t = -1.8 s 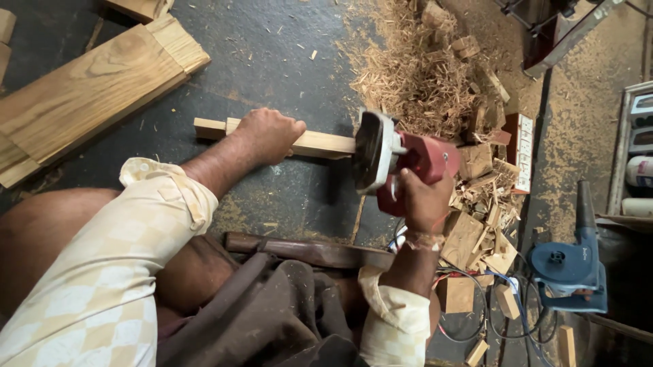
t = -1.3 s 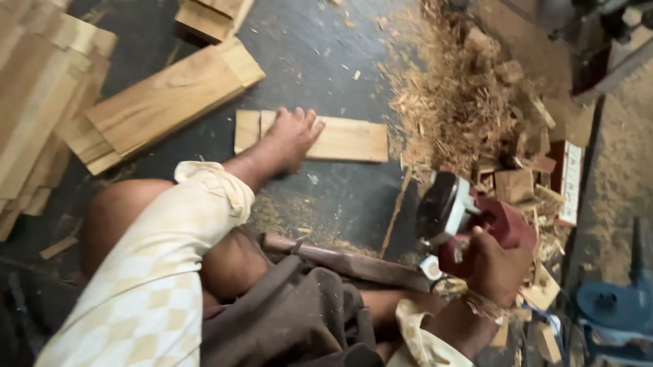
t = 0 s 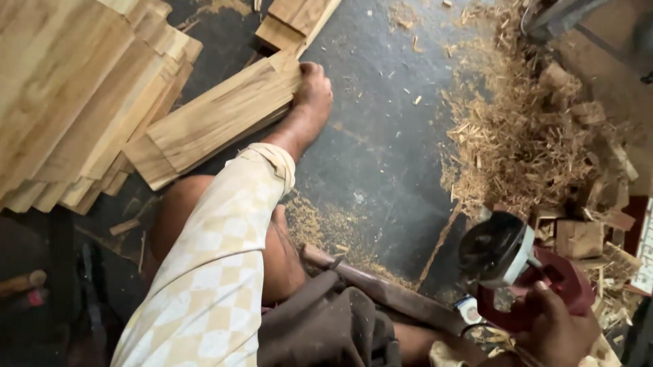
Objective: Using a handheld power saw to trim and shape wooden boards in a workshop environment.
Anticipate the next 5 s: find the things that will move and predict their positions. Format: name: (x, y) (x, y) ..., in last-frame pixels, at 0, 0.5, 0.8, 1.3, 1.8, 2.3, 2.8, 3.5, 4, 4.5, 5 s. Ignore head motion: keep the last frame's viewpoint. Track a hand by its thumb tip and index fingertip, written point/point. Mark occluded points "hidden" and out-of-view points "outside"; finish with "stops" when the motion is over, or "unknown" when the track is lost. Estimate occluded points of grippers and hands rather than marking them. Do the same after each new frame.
red handheld power saw: (522, 273) (528, 278) (527, 278) (516, 276) (503, 274) (499, 273) (498, 276) (475, 238) (469, 229) (469, 213) (470, 238)
pale tenoned wooden board: (214, 115) (183, 135) (153, 154) (189, 135) stops
stack of tenoned wooden boards: (219, 129) (201, 132) (186, 143) (187, 149) stops
brown-grained tenoned wooden board: (300, 13) (300, 13) (300, 13) (300, 13) (297, 14) (344, 107) (355, 155) (348, 162) stops
left hand: (318, 101)/(318, 91) (276, 137)/(274, 129) (233, 159)/(240, 151) (252, 120)/(253, 109) (296, 60)/(256, 7) (274, 135)/(278, 118) (355, 160)/(370, 147) (360, 173)/(369, 164) (359, 177)/(370, 165) (359, 177)/(371, 165) (357, 169)/(369, 158)
right hand: (538, 290)/(552, 263) (542, 294)/(560, 273) (543, 290)/(558, 273) (537, 288)/(545, 277) (541, 277)/(537, 272) (542, 276)/(528, 273) (540, 277)/(525, 266) (470, 248)/(488, 237) (466, 239)/(480, 232) (465, 223)/(481, 215) (473, 246)/(490, 231)

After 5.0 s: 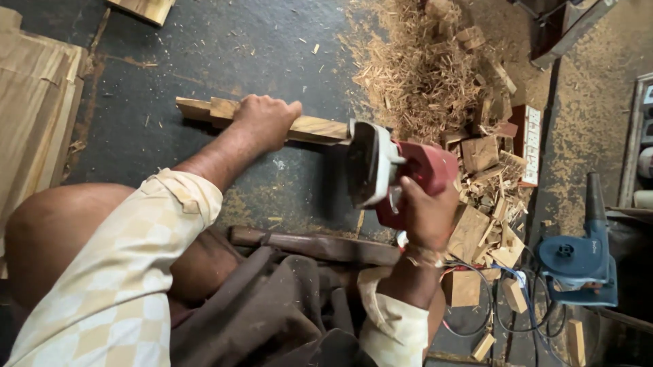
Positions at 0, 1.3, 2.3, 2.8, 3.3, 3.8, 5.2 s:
red handheld power saw: (400, 173) (400, 163) (397, 126) (424, 175) (437, 176) (433, 173) (440, 181)
brown-grained tenoned wooden board: (265, 120) (268, 110) (267, 107) (247, 96) outside (26, 66) (26, 66)
light yellow tenoned wooden board: (143, 9) (143, 9) (143, 9) (143, 9) (143, 9) outside (292, 100)
left hand: (280, 130)/(290, 115) (276, 121)/(283, 104) (277, 126)/(284, 105) (256, 134)/(262, 67) (42, 125)/outside (192, 29)/outside (279, 131)/(283, 67)
right hand: (404, 180)/(415, 162) (399, 173)/(406, 164) (398, 132)/(409, 124) (429, 184)/(429, 160) (447, 181)/(459, 158) (446, 179)/(457, 162) (449, 184)/(460, 173)

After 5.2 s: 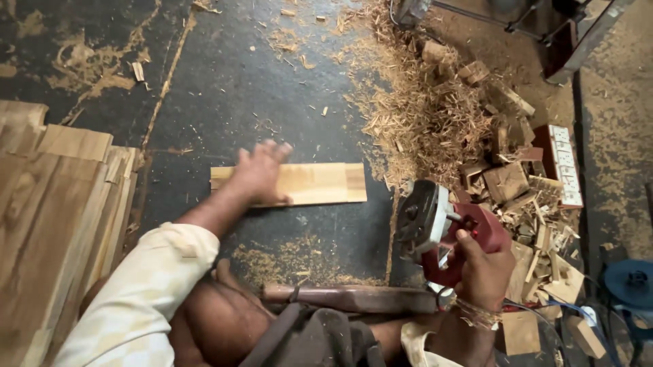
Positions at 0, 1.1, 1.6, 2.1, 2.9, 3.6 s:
red handheld power saw: (452, 230) (397, 208) (396, 192) (400, 210) (403, 201) (391, 181)
light yellow tenoned wooden board: (289, 183) (269, 182) (266, 182) (268, 179) (269, 166) (263, 166)
left hand: (289, 203)/(285, 145) (293, 191)/(292, 174) (297, 193)/(293, 174) (293, 185)/(290, 167) (289, 175)/(291, 157) (288, 179)/(293, 159)
right hand: (461, 233)/(472, 220) (396, 213)/(403, 200) (392, 199)/(403, 189) (404, 216)/(411, 198) (407, 211)/(415, 197) (390, 190)/(400, 180)

